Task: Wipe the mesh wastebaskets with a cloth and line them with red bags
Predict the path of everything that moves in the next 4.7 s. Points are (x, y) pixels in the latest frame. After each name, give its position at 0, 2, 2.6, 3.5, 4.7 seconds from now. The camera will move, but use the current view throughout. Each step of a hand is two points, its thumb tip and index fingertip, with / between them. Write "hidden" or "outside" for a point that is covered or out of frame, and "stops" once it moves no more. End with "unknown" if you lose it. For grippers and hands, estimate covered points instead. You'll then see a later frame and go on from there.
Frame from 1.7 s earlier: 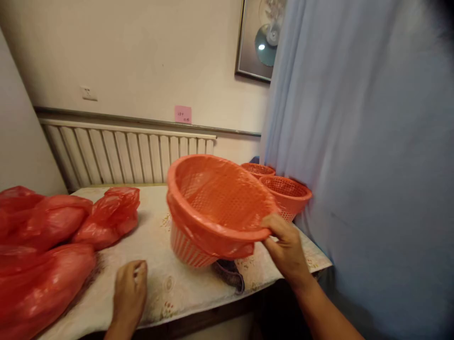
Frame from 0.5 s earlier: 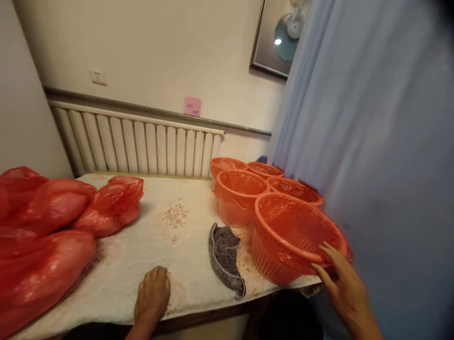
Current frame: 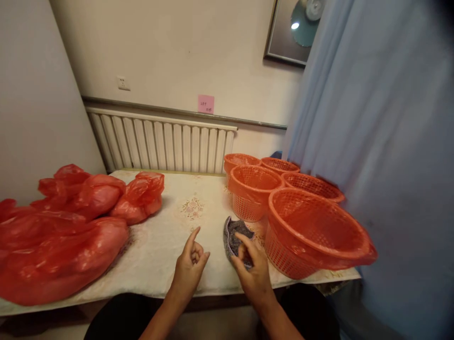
pale pink mesh wastebasket: (314, 234) (314, 234) (318, 238) (188, 223) (193, 219)
empty red plastic liner bag: (319, 227) (319, 227) (325, 224) (188, 212) (193, 210)
left hand: (207, 251)/(198, 229) (197, 259)/(189, 231) (215, 279)/(218, 269) unknown
right hand: (235, 255)/(234, 235) (224, 250)/(223, 224) (317, 243)/(323, 251) (193, 245)/(194, 236) (231, 218)/(233, 216)

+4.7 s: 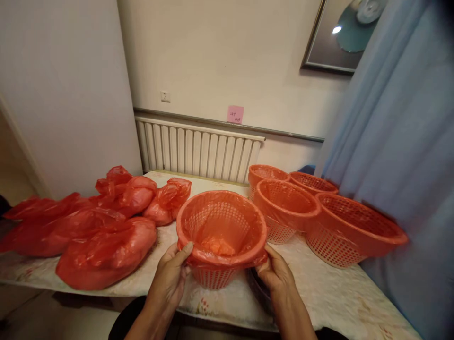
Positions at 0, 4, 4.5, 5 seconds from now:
pale pink mesh wastebasket: (221, 238) (214, 263) stops
empty red plastic liner bag: (221, 229) (237, 213) (241, 202) (216, 208)
left hand: (196, 243)/(193, 237) (232, 223)/(230, 209) (222, 213)/(224, 214) (220, 227)/(214, 192)

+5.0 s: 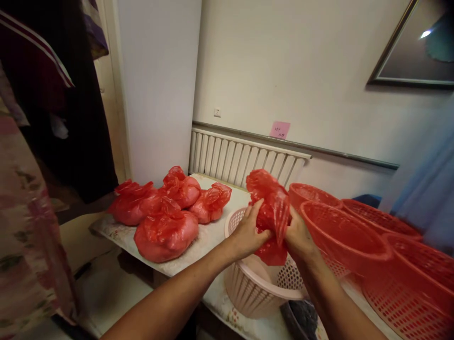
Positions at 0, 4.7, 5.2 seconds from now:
filled red plastic bag: (185, 192) (198, 182) (277, 231)
left hand: (274, 235)/(269, 200) (188, 152)/(188, 149) (299, 203)/(301, 208)

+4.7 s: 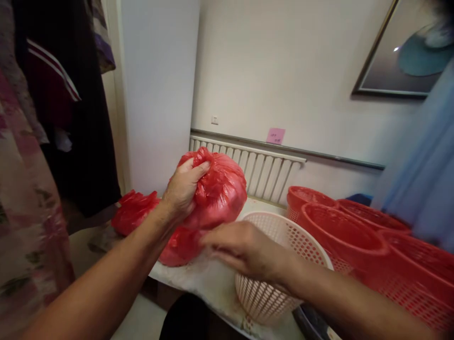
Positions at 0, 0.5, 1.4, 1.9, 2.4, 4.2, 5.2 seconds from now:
filled red plastic bag: (215, 191) (294, 234) (296, 252) (292, 247) (294, 247) (287, 254) (272, 251)
left hand: (213, 164)/(212, 161) (312, 206)/(314, 211) (305, 218)/(308, 219) (289, 209)/(289, 209) (296, 195)/(299, 199) (276, 213)/(282, 208) (257, 204)/(254, 206)

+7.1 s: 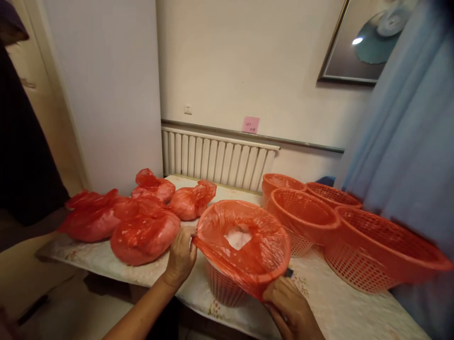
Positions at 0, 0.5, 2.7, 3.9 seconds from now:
pale pink mesh wastebasket: (240, 255) (242, 255) (200, 175) (217, 176)
filled red plastic bag: (243, 246) (241, 244) (197, 169) (218, 169)
mesh wastebasket with red liner: (303, 221) (303, 221) (303, 221) (273, 207)
left hand: (191, 242)/(198, 237) (197, 251)/(203, 251) (206, 253)/(209, 256) unknown
right hand: (265, 300)/(263, 309) (271, 298)/(264, 290) (219, 180)/(217, 174) (292, 222)/(290, 230)

